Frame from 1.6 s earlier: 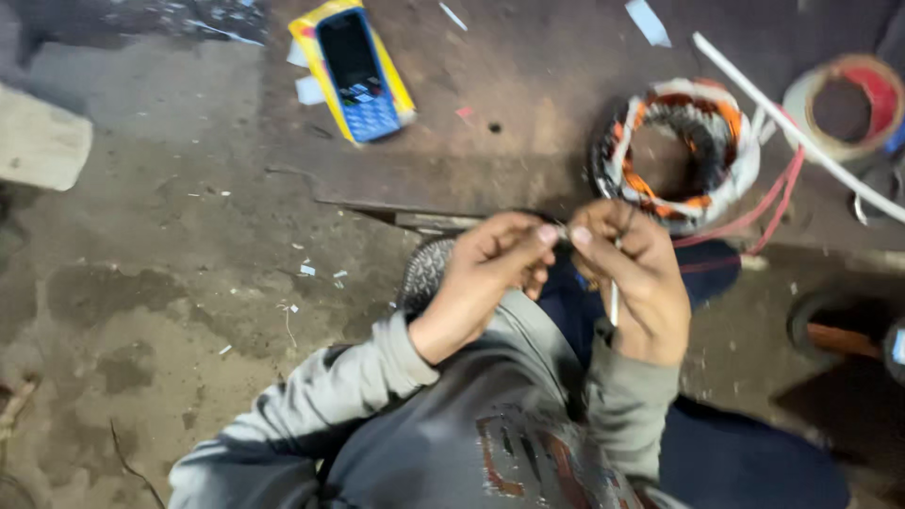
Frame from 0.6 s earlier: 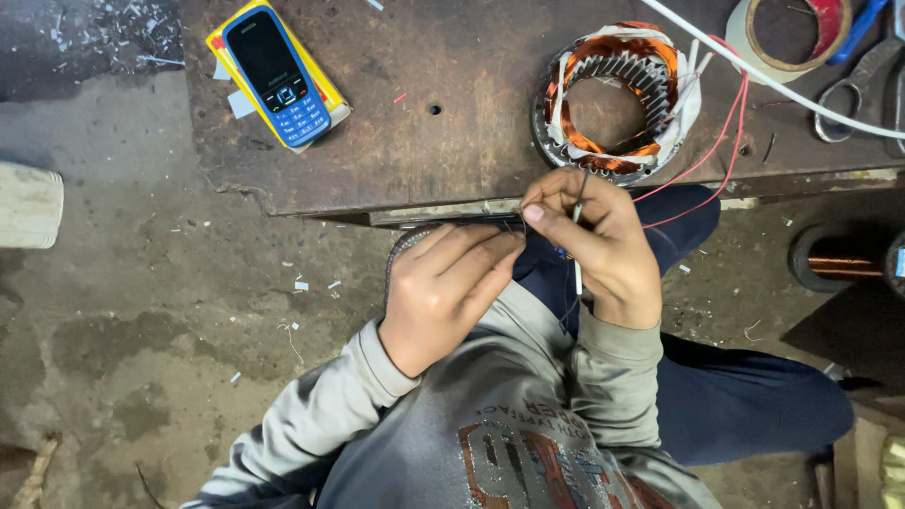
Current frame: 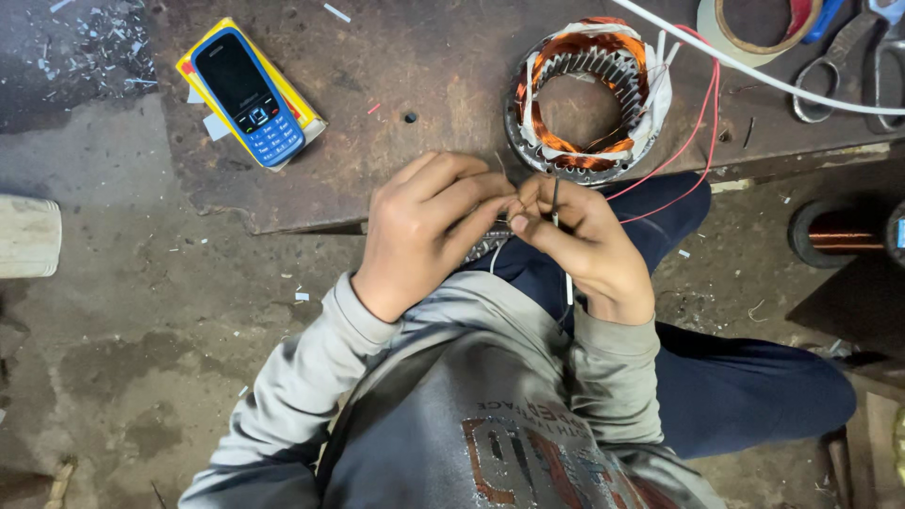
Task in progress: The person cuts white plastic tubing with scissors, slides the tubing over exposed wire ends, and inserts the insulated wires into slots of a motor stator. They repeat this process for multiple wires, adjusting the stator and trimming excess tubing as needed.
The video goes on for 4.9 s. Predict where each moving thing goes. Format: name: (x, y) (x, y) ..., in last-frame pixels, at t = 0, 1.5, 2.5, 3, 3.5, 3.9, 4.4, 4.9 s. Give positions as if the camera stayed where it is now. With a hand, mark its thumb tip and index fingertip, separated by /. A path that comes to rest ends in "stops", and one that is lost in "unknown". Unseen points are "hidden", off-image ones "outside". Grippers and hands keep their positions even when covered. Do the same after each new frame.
left hand: (500, 207)/(502, 186) (501, 190)/(498, 177) (515, 237)/(513, 221) (494, 233)/(488, 224) (516, 259)/(511, 243) (493, 209)/(497, 189) (503, 237)/(497, 228) (518, 241)/(520, 224)

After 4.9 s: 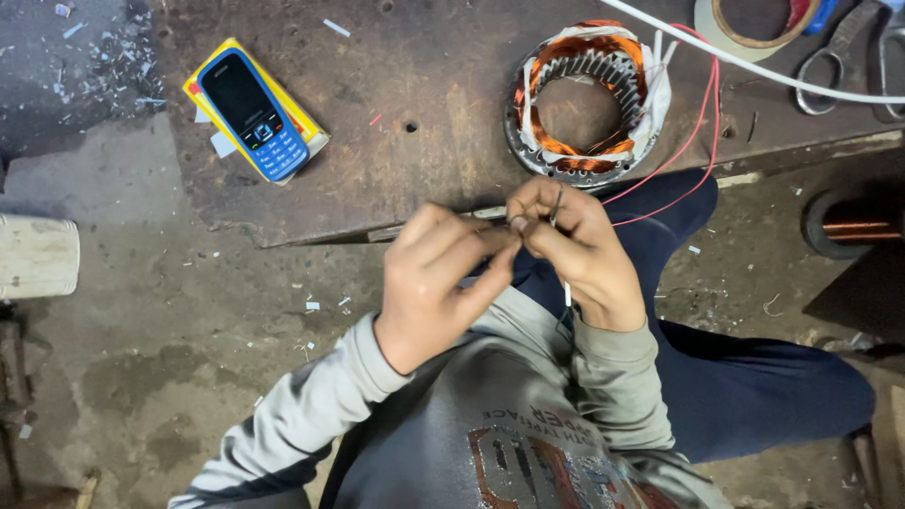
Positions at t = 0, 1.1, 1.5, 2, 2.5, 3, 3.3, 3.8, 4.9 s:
left hand: (508, 252)/(508, 236) (514, 257)/(506, 246) (493, 223)/(495, 204) (487, 218)/(507, 190) (482, 207)/(479, 185) (481, 204)/(475, 187) (474, 232)/(467, 214) (490, 261)/(480, 248) (490, 234)/(494, 206)

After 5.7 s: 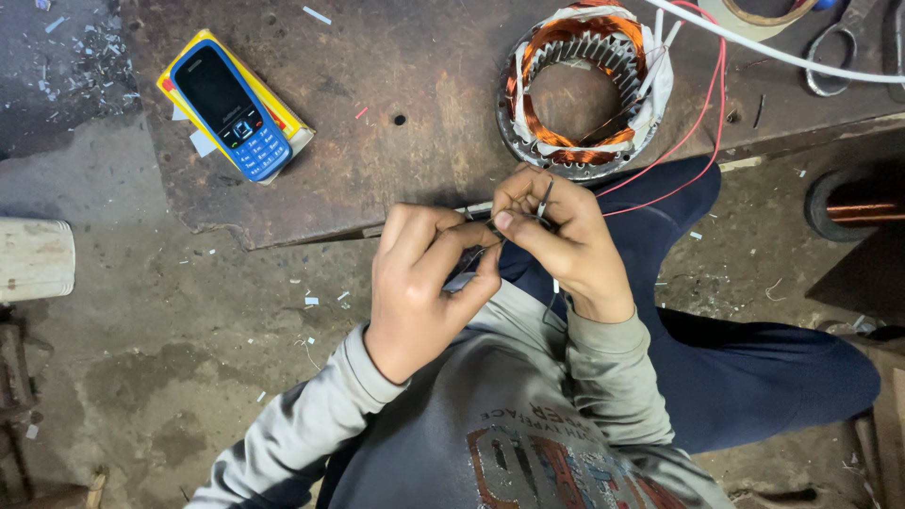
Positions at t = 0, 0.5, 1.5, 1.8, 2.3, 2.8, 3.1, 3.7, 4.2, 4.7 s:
left hand: (494, 259)/(484, 235) (493, 237)/(493, 210) (481, 221)/(478, 199) (478, 234)/(473, 220) (492, 232)/(485, 213) (496, 256)/(488, 244) (485, 225)/(478, 215) (503, 247)/(494, 234) (491, 244)/(482, 234) (483, 224)/(472, 213)

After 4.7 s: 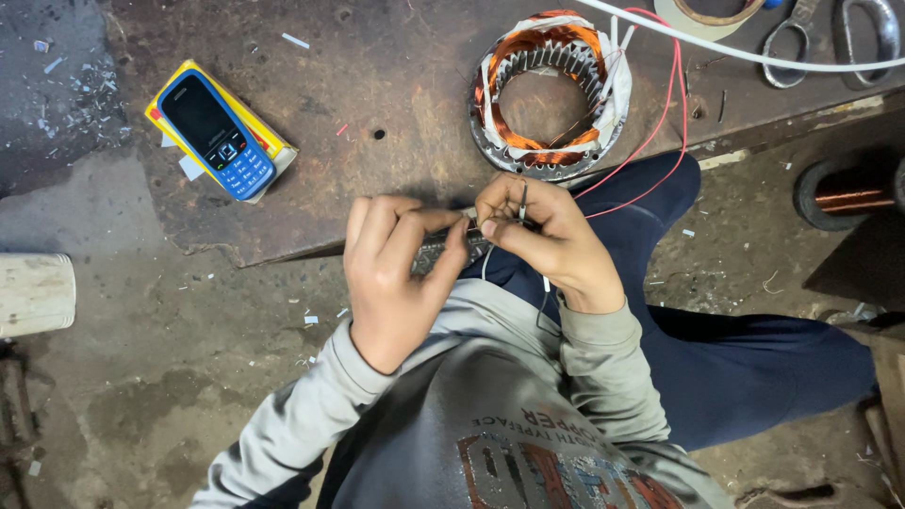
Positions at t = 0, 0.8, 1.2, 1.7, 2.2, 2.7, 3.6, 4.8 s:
black wire with white sleeve: (546, 281) (548, 283) (547, 283) (544, 286) (550, 305) (549, 331) (508, 292) (503, 255)
thin white lead wire: (486, 260) (485, 258) (488, 257) (485, 258) (496, 256) (508, 253) (495, 247) (492, 254)
left hand: (458, 231)/(446, 221) (455, 230)/(446, 218) (480, 260)/(470, 249) (463, 245)/(455, 231) (474, 256)/(471, 238) (500, 223)/(511, 230) (480, 229)/(468, 207) (459, 131)/(428, 96)
right hand: (489, 233)/(486, 227) (488, 233)/(485, 226) (490, 230)/(486, 227) (487, 232)/(485, 229) (500, 239)/(501, 230) (527, 220)/(519, 215) (507, 202)/(507, 201) (741, 159)/(715, 128)

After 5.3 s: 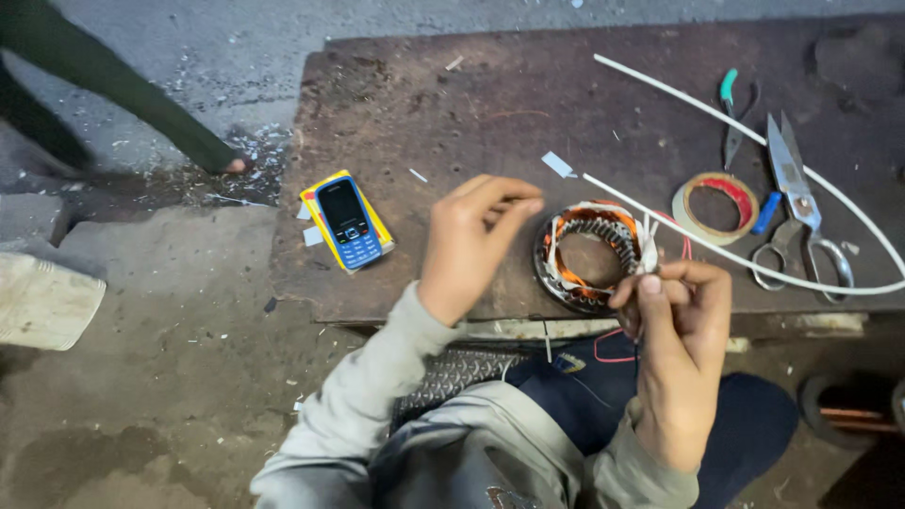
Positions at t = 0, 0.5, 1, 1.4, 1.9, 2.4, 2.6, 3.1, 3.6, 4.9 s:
thin wire with white sleeve: hidden (569, 297) (580, 293) (583, 280) (579, 276) (575, 273) (574, 270) (585, 289) (589, 292) (583, 278)
left hand: (537, 206)/(533, 196) (488, 274)/(487, 261) (537, 252)/(548, 205) (532, 258)/(531, 243) (526, 261)/(524, 248) (527, 260)/(525, 243) (527, 266)/(529, 246) (555, 266)/(555, 250) (552, 273)/(553, 258) (535, 240)/(548, 237)
right hand: (651, 282)/(664, 266) (550, 276)/(558, 271) (569, 263)/(580, 263) (565, 256)/(571, 247) (557, 260)/(561, 249) (551, 263)/(554, 250) (551, 261)/(555, 247) (557, 263)/(571, 248) (568, 265)/(575, 245) (557, 252)/(561, 244)

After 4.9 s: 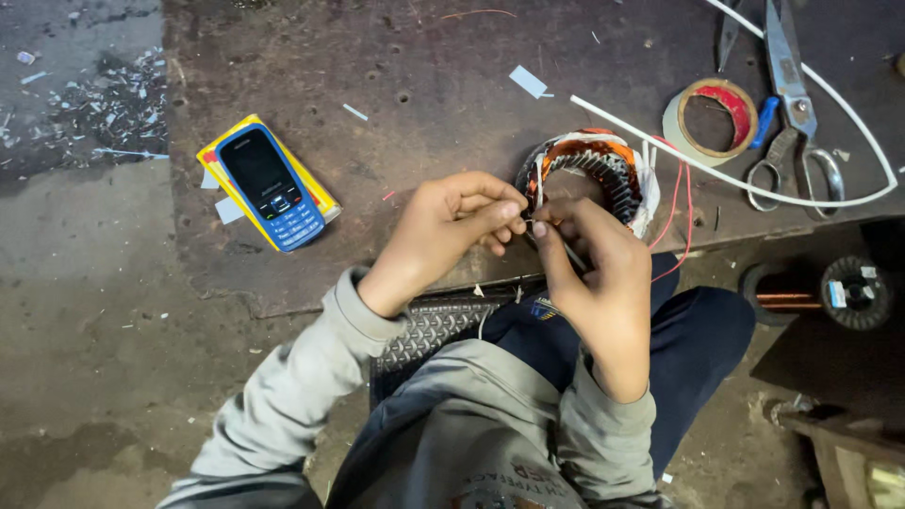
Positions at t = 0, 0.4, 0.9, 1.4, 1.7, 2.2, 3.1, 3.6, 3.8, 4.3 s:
left hand: (512, 209)/(526, 202) (510, 225)/(528, 223) (514, 219)/(508, 208) (540, 263)/(537, 244) (534, 212)/(530, 194) (534, 265)/(530, 253) (535, 262)/(530, 249) (534, 236)/(535, 215) (530, 212)/(524, 198) (542, 271)/(539, 254)

